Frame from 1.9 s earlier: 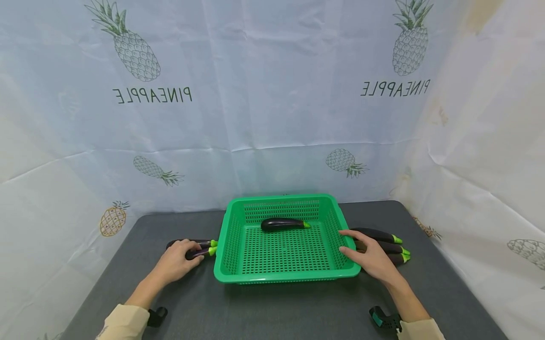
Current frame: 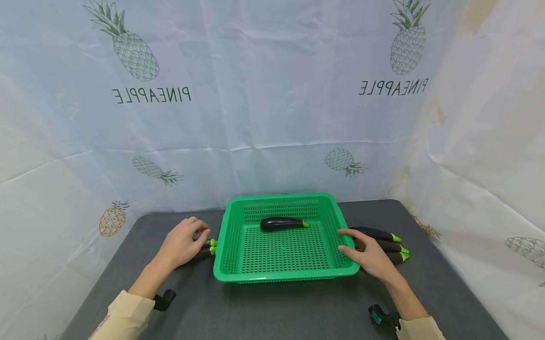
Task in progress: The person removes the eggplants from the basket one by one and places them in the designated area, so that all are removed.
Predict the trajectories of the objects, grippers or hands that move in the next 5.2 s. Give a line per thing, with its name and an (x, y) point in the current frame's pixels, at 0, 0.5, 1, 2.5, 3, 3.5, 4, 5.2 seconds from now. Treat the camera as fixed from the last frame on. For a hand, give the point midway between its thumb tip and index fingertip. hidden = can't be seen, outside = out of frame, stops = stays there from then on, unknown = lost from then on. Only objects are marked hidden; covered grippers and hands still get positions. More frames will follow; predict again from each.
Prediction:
left hand: (206, 236) (222, 225) (241, 217) (278, 203) (288, 207) (290, 212) (294, 222) (295, 231)

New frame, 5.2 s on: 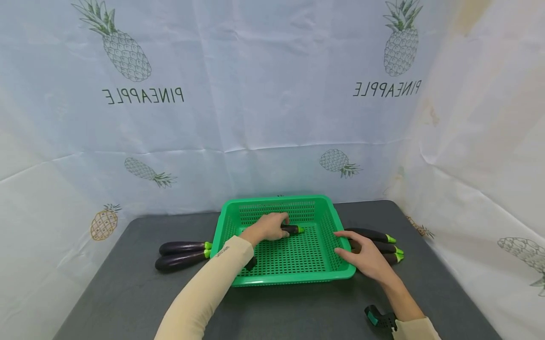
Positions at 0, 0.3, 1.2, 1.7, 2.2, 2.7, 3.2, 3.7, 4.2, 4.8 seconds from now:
dark purple eggplant with green stem: (281, 230) (281, 232) (279, 229) (277, 224) (266, 217) (248, 214) (226, 217) (208, 226) (191, 233) (187, 246)
left hand: (290, 232) (291, 237) (289, 233) (285, 229) (274, 219) (255, 218) (234, 221) (215, 228) (197, 234) (192, 248)

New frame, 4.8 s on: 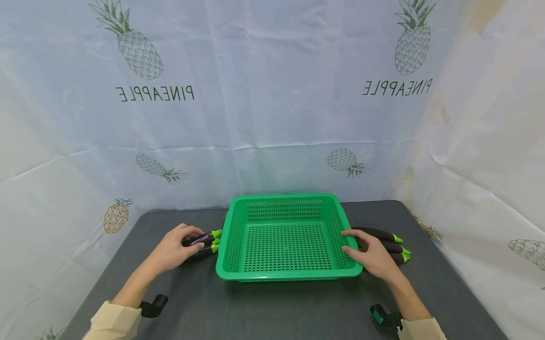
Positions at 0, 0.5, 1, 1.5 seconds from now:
dark purple eggplant with green stem: (196, 241) (193, 251) (194, 259) (193, 262)
left hand: (201, 243) (202, 255) (204, 261) (203, 262)

